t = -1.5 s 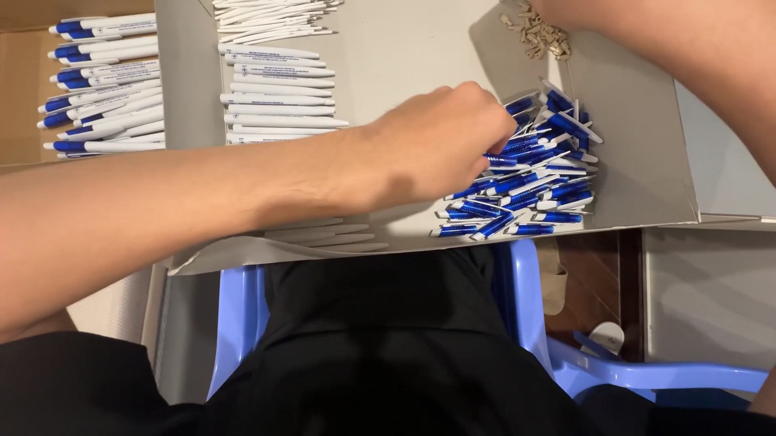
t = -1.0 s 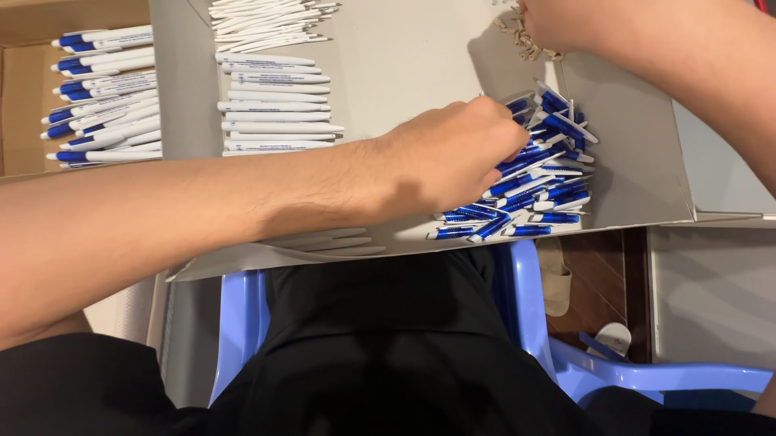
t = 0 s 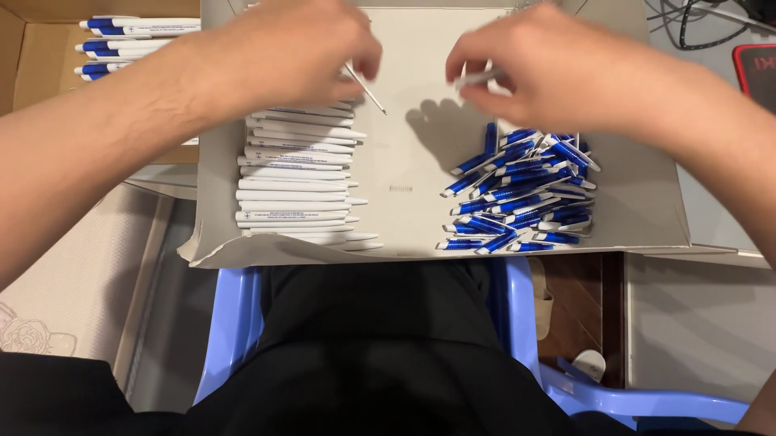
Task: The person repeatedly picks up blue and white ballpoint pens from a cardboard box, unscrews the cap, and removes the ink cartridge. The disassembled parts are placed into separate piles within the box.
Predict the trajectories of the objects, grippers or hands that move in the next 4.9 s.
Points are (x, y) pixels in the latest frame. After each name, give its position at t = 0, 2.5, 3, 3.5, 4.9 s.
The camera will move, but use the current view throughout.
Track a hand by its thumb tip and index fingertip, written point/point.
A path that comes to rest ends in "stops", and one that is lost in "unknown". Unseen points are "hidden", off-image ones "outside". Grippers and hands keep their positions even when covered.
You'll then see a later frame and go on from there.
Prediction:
white pen barrel: (483, 76) (476, 40) (459, 46) (437, 53) hidden
left hand: (357, 87)/(363, 78) (319, 42)/(311, 43) unknown
right hand: (472, 90)/(458, 86) (464, 78)/(458, 60) unknown

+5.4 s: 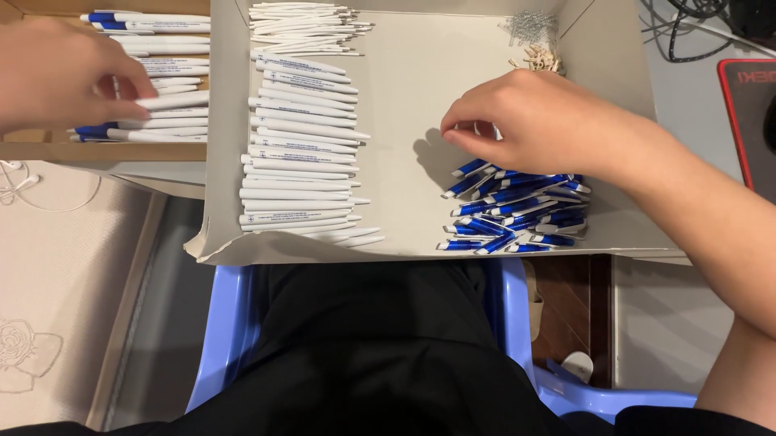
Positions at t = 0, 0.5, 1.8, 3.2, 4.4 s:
white ballpoint pen barrel: (164, 102) (369, 21) (434, 119) (432, 132) (440, 123)
left hand: (142, 115)/(140, 107) (271, 26)/(285, 37) (395, 118)/(371, 144) (382, 129)/(393, 115) (374, 128)/(382, 112)
right hand: (458, 136)/(447, 140) (467, 65)/(448, 36) (469, 107)/(465, 135) (469, 127)/(453, 140) (457, 141)/(463, 130)

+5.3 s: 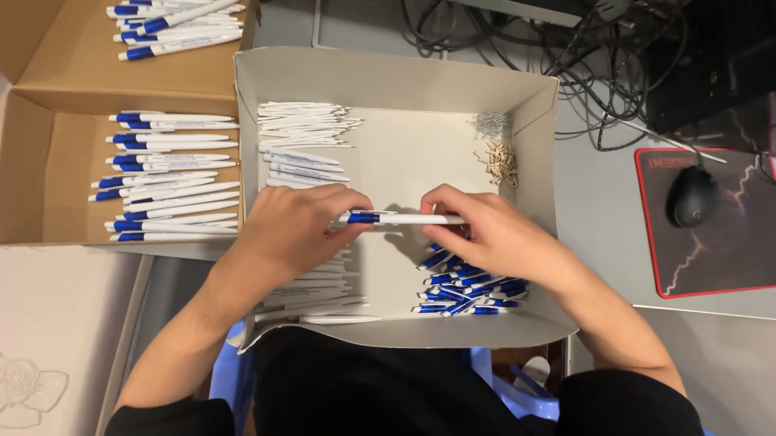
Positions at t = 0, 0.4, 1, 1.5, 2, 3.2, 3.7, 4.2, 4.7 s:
white ballpoint pen barrel: (415, 219) (413, 223) (413, 224) (428, 209) (430, 215) (367, 232) (288, 231) hidden hidden
blue pen cap: (361, 218) (365, 221) (365, 211) (353, 196) (363, 196) (233, 181) (242, 181) (276, 177) (377, 197)
thin white ink cartridge: hidden hidden hidden hidden hidden (304, 196) (310, 194) (330, 200) (442, 135)
left hand: (357, 228)/(364, 215) (363, 230)/(369, 219) (369, 232)/(378, 220) (354, 223)/(366, 207) (367, 224)/(366, 212) (243, 206)/(223, 191) (250, 203)/(232, 190) (282, 200)/(272, 190) (380, 224)/(389, 207)
right hand: (429, 232)/(421, 219) (428, 231)/(421, 225) (425, 220)/(414, 221) (435, 213)/(424, 205) (434, 225)/(432, 214) (385, 243)/(369, 230) (297, 265)/(284, 234) (370, 210)/(360, 212) (471, 139)/(467, 149)

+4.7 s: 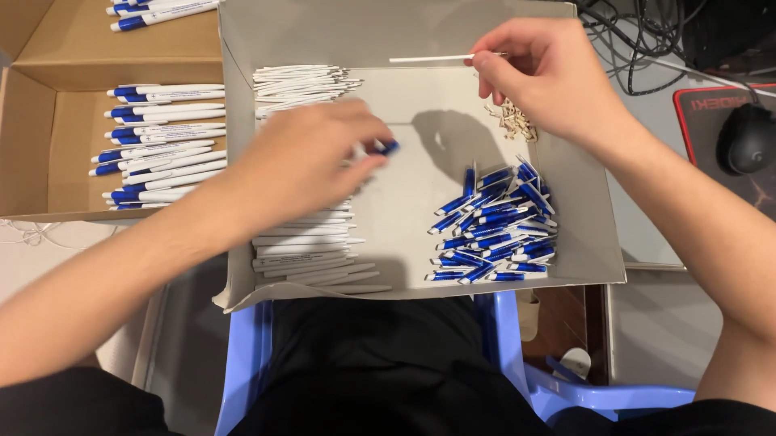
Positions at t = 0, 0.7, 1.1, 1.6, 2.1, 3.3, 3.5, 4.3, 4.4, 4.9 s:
blue pen cap: (383, 149) (445, 202) stops
thin white ink cartridge: (446, 58) (484, 72) (411, 93) hidden hidden hidden hidden hidden hidden hidden
white ballpoint pen barrel: hidden hidden hidden hidden hidden (157, 150) (166, 51) (398, 156) stops
blue pen cap: hidden hidden hidden hidden hidden (101, 154) (74, 75) (354, 164) stops
left hand: (382, 160)/(392, 145) (470, 145)/(484, 95) (389, 100)/(383, 101) (268, 73)/(284, 86) unknown
right hand: (479, 59)/(475, 72) (488, 108)/(483, 128) (449, 94)/(445, 108) (505, 66)/(514, 73) (546, 65)/(538, 76) (440, 221)/(445, 208) (428, 198)/(429, 184) (421, 151)/(411, 155) (420, 157)/(409, 151) (432, 149)/(440, 167)

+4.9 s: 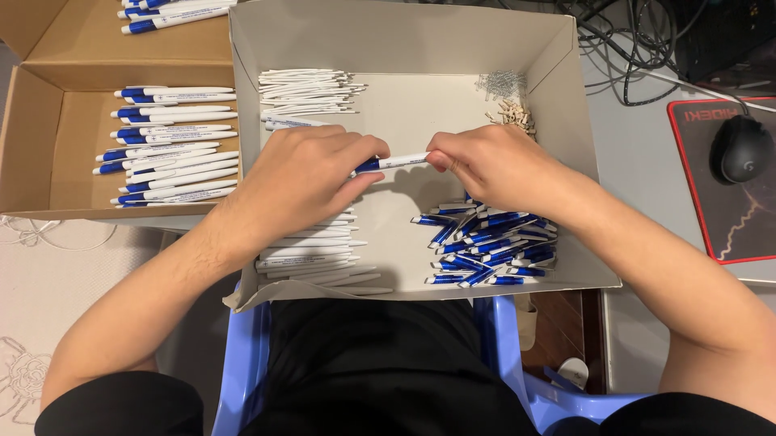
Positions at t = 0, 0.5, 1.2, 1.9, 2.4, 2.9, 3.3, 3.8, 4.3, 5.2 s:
white ballpoint pen barrel: (410, 159) (408, 146) (411, 158) (417, 172) (421, 172) (426, 179) (419, 178) (425, 179) stops
blue pen cap: (367, 166) (368, 164) (369, 161) (369, 172) (372, 173) (375, 177) stops
left hand: (378, 176)/(377, 161) (383, 171)/(385, 146) (370, 167)/(373, 160) (372, 179)/(377, 174) (374, 181)/(378, 177) stops
right hand: (437, 154)/(445, 172) (439, 144)/(441, 163) (432, 157)/(429, 161) (427, 178)/(432, 171) (427, 183)/(431, 174) (429, 187)/(434, 181) (430, 180)/(424, 182) (428, 183)/(426, 185) (430, 185)/(425, 181) (430, 184)/(428, 177)

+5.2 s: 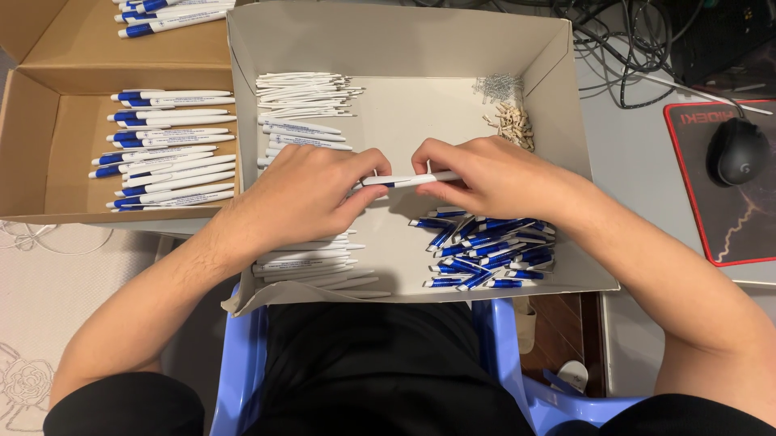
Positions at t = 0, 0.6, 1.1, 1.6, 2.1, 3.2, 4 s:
white ballpoint pen barrel: (427, 178) (413, 178) (431, 163) (438, 172) (435, 183) (418, 205) (492, 137)
blue pen cap: (377, 183) (379, 180) (378, 166) (385, 166) (390, 167) (374, 171) (463, 218)
left hand: (376, 191)/(377, 185) (376, 188)/(376, 184) (372, 175)/(374, 170) (377, 176)/(386, 169) (380, 174)/(395, 159) (362, 177)/(371, 170) (444, 222)/(448, 216)
right hand: (428, 187)/(426, 179) (426, 175)/(419, 183) (433, 169)/(426, 164) (425, 181)/(415, 164) (424, 187)/(412, 174) (421, 214)/(419, 201) (514, 138)/(522, 133)

